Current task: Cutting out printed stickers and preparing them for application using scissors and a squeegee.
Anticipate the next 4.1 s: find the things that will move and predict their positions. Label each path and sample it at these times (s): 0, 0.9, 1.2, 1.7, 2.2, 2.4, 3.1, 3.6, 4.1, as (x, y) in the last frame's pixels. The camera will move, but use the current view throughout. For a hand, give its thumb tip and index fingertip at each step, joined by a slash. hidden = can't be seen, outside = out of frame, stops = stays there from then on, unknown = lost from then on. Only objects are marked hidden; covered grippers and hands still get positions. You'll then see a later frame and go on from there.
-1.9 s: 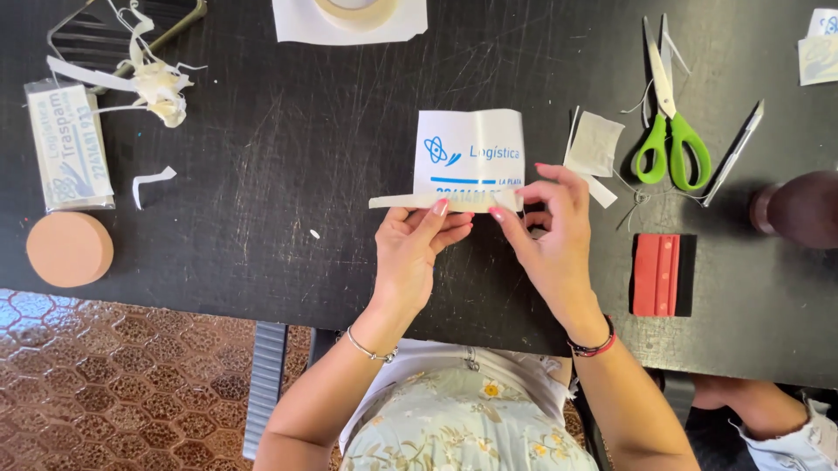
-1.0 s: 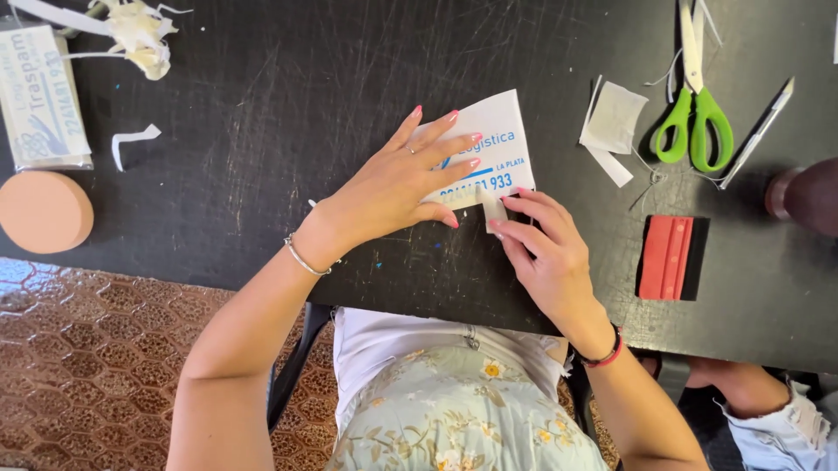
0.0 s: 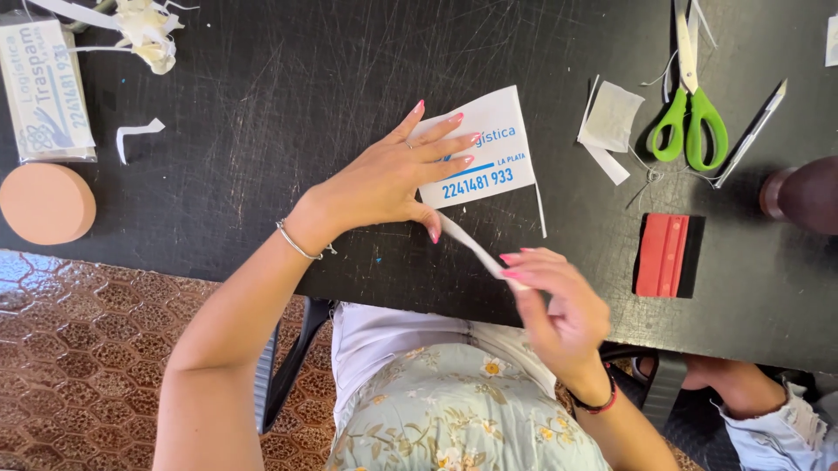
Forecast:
white Logistica sticker with blue print: (471, 148) (464, 162) (449, 153) (446, 159) (438, 162) stops
narrow strip of masking tape: (477, 249) (596, 202) hidden hidden hidden hidden hidden hidden hidden
translucent scrap of transfer tape: (611, 116) (611, 116) (611, 116) (616, 130) (617, 181) hidden hidden hidden hidden
short white paper strip: (608, 165) (608, 165) (608, 165) (608, 165) (608, 165) (608, 165) (608, 165) (563, 140) (535, 123)
left hand: (442, 245)/(477, 161) (421, 214)/(422, 121) (405, 197)/(401, 131) (407, 178)/(411, 132) (563, 223)/(563, 191) (571, 181)/(593, 177) (682, 406)/(742, 312) (535, 239)/(566, 214) (77, 66)/outside
right hand: (513, 281)/(512, 278) (574, 195)/(588, 185) (587, 208)/(581, 213) (564, 126)/(584, 100) (722, 104)/(669, 158) (614, 195)/(604, 157) (706, 258)/(661, 220) (510, 159)/(515, 108) (561, 55)/(580, 98)

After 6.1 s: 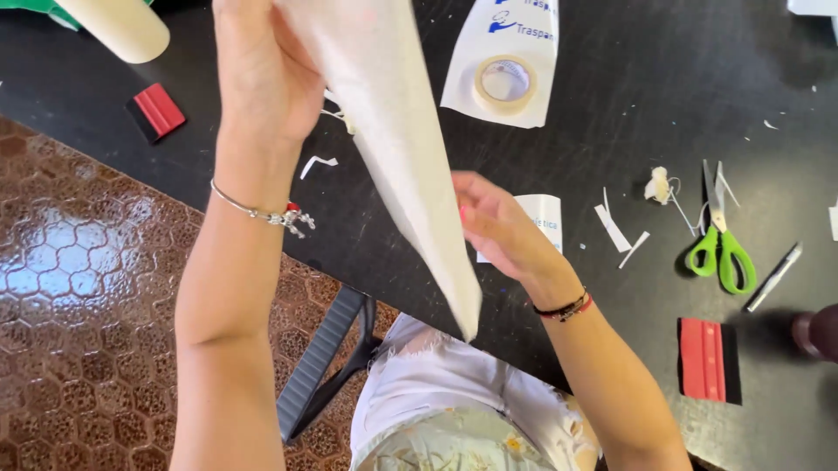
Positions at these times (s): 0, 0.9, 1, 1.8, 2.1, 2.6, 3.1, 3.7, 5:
long sheet of transfer tape: (390, 131) (421, 122) (428, 121) (454, 145) (482, 136) (479, 223) (447, 227) (555, 121) (493, 51)
left hand: outside (282, 73)/(279, 41) (294, 94)/(297, 51) (321, 121)/(329, 105) (320, 155)/(196, 94) (476, 206)/(461, 188) (466, 205)/(441, 210) (482, 218)/(465, 229) (517, 75)/(493, 52)
right hand: (468, 213)/(442, 185) (605, 173)/(620, 168) (619, 175)/(653, 164) (610, 175)/(608, 167) (632, 169)/(606, 204) (611, 211)/(603, 248) (576, 237)/(589, 227) (714, 170)/(700, 169) (583, 194)/(592, 164)

